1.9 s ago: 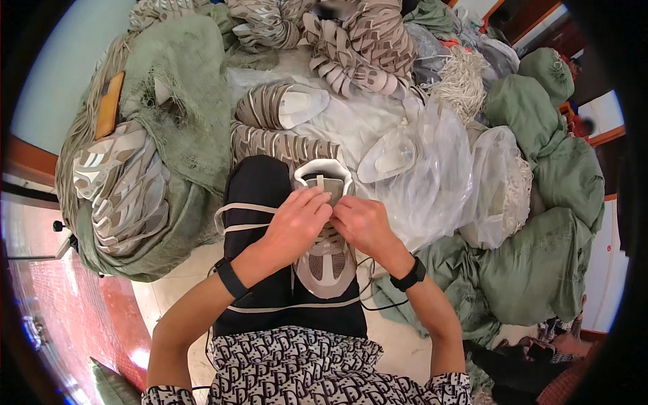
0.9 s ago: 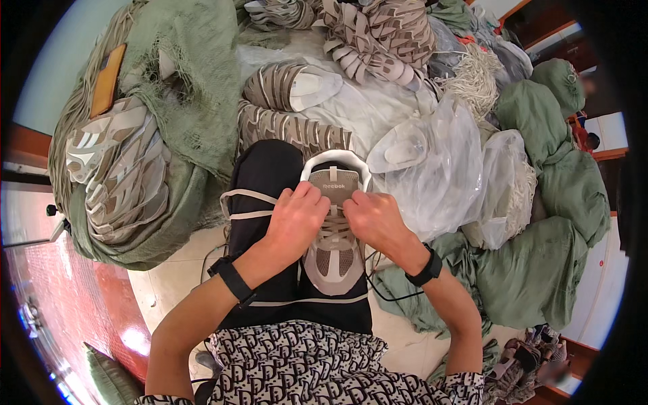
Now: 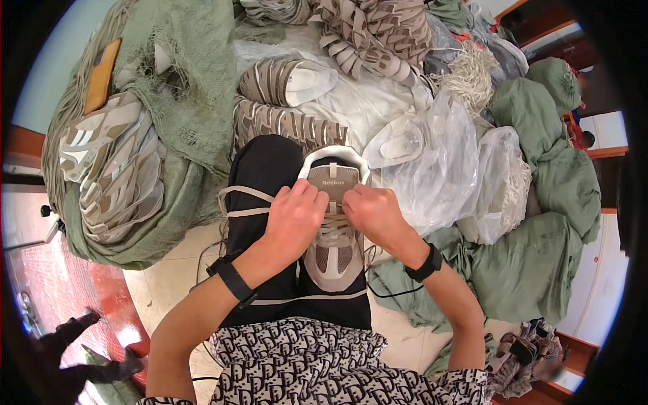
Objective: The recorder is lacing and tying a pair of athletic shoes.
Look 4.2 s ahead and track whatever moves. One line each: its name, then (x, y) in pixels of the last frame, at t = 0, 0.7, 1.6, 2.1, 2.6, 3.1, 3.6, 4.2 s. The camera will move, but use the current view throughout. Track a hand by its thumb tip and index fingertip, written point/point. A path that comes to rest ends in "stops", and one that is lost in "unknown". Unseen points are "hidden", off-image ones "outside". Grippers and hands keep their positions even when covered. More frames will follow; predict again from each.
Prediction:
left hand: (316, 208)/(316, 207) (313, 208)/(316, 205) (313, 201)/(318, 200) (312, 204)/(316, 202) (311, 203)/(315, 201) (309, 201)/(318, 199) (313, 202)/(321, 199) (318, 207)/(330, 198)
right hand: (347, 205)/(352, 206) (339, 203)/(343, 202) (339, 198)/(340, 198) (343, 194)/(341, 182) (341, 193)/(340, 187) (341, 208)/(338, 191) (340, 208)/(337, 196) (337, 215)/(336, 209)

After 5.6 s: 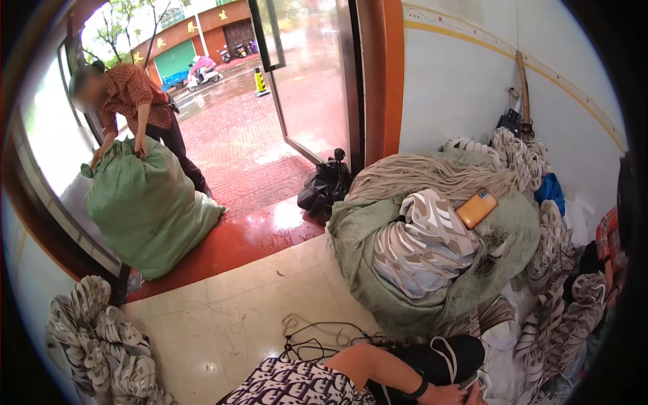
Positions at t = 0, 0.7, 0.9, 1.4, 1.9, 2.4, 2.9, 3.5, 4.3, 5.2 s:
taupe Reebok sneaker upper: (482, 387) (480, 388) (469, 399) (448, 402) (446, 400) (443, 399) (449, 403) stops
flat beige shoelace: (446, 356) (445, 360) (445, 363) (457, 404) (447, 401) (443, 402) (453, 404) (456, 404) (465, 399) outside
left hand: outside outside outside (447, 401)/(459, 403) (453, 387)/(455, 387) (449, 385)/(454, 386) (455, 389)/(458, 389) (455, 391)/(459, 390) (428, 267)/(435, 266) (463, 399)/(475, 401)
right hand: (468, 398)/(476, 382) (466, 404)/(475, 388) outside/(480, 398) outside outside/(460, 402) outside/(457, 403) outside outside outside outside

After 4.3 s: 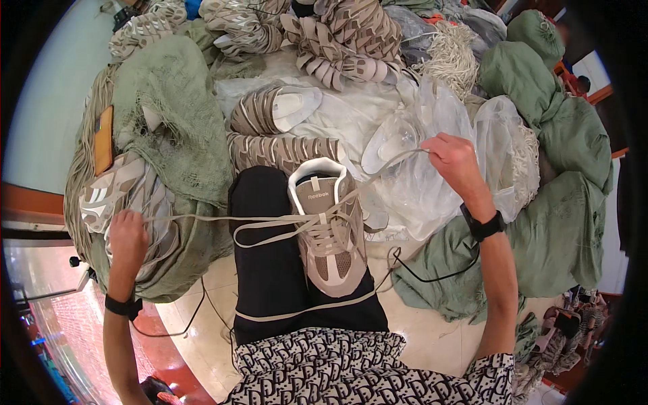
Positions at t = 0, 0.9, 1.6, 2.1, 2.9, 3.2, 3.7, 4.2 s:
flat beige shoelace: (323, 222) (332, 232) (328, 223) (324, 225) stops
left hand: (139, 230)/(139, 222) (326, 218)/(338, 202) (305, 219)/(308, 218) (307, 227)/(309, 220) (298, 194)/(298, 194) (305, 200)/(304, 196) (291, 225)/(291, 214) (266, 214)/(265, 212)
right hand: (438, 151)/(430, 147) (347, 242)/(356, 235) (351, 218)/(344, 203) (335, 227)/(332, 223) (341, 208)/(336, 197) (327, 217)/(321, 209) (359, 229)/(359, 226) (360, 218)/(364, 217)

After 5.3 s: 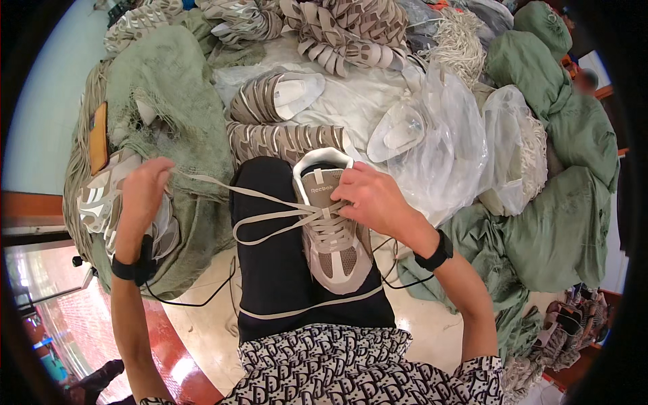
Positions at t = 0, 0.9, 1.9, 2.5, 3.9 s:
flat beige shoelace: (321, 216) (335, 222) stops
left hand: (164, 171)/(168, 157) (315, 215)/(317, 200) (317, 210)/(319, 203) (314, 213)/(321, 203) (316, 211)/(314, 206)
right hand: (348, 204)/(342, 198) (353, 206)/(354, 201) (344, 218)/(337, 200) (349, 211)/(343, 198) (349, 215)/(340, 197)

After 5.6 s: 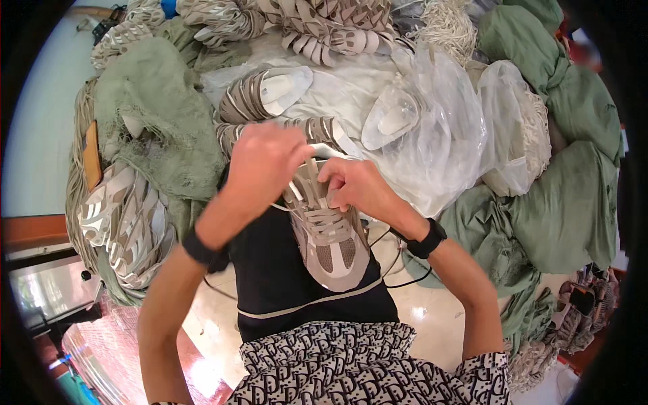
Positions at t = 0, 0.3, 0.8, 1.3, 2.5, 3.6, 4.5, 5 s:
left hand: (302, 161)/(296, 157) (314, 230)/(317, 222) (302, 213)/(299, 208) (296, 204)/(298, 196) (311, 207)/(308, 199) (302, 197)/(291, 199) (309, 212)/(307, 209) (286, 199)/(280, 198)
right hand: (336, 201)/(329, 184) (335, 200)/(328, 184) (332, 202)/(328, 185) (332, 203)/(328, 185) (331, 197)/(322, 179) (337, 193)/(327, 177) (338, 209)/(318, 191) (337, 178)/(332, 163)

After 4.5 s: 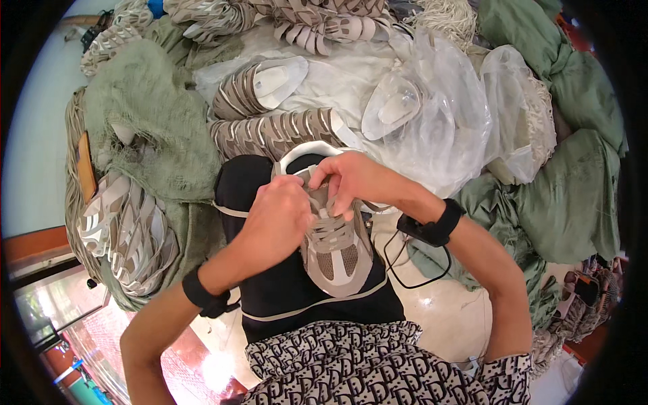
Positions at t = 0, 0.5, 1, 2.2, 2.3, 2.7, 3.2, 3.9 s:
flat beige shoelace: (325, 223) (324, 212) (321, 211) (328, 207) (330, 207) (328, 209) (311, 215) (305, 210)
left hand: (308, 214)/(305, 210) (284, 200)/(277, 199) (285, 194)/(288, 190) (303, 212)/(302, 203) (313, 211)/(313, 202) (292, 197)/(298, 181) (279, 214)/(279, 211) (237, 227)/(242, 216)
right hand: (338, 209)/(317, 190) (337, 175)/(331, 160) (379, 184)/(376, 179) (434, 146)/(433, 144) (445, 139)/(445, 136) (478, 127)/(479, 128) (357, 180)/(363, 179) (463, 137)/(457, 124)

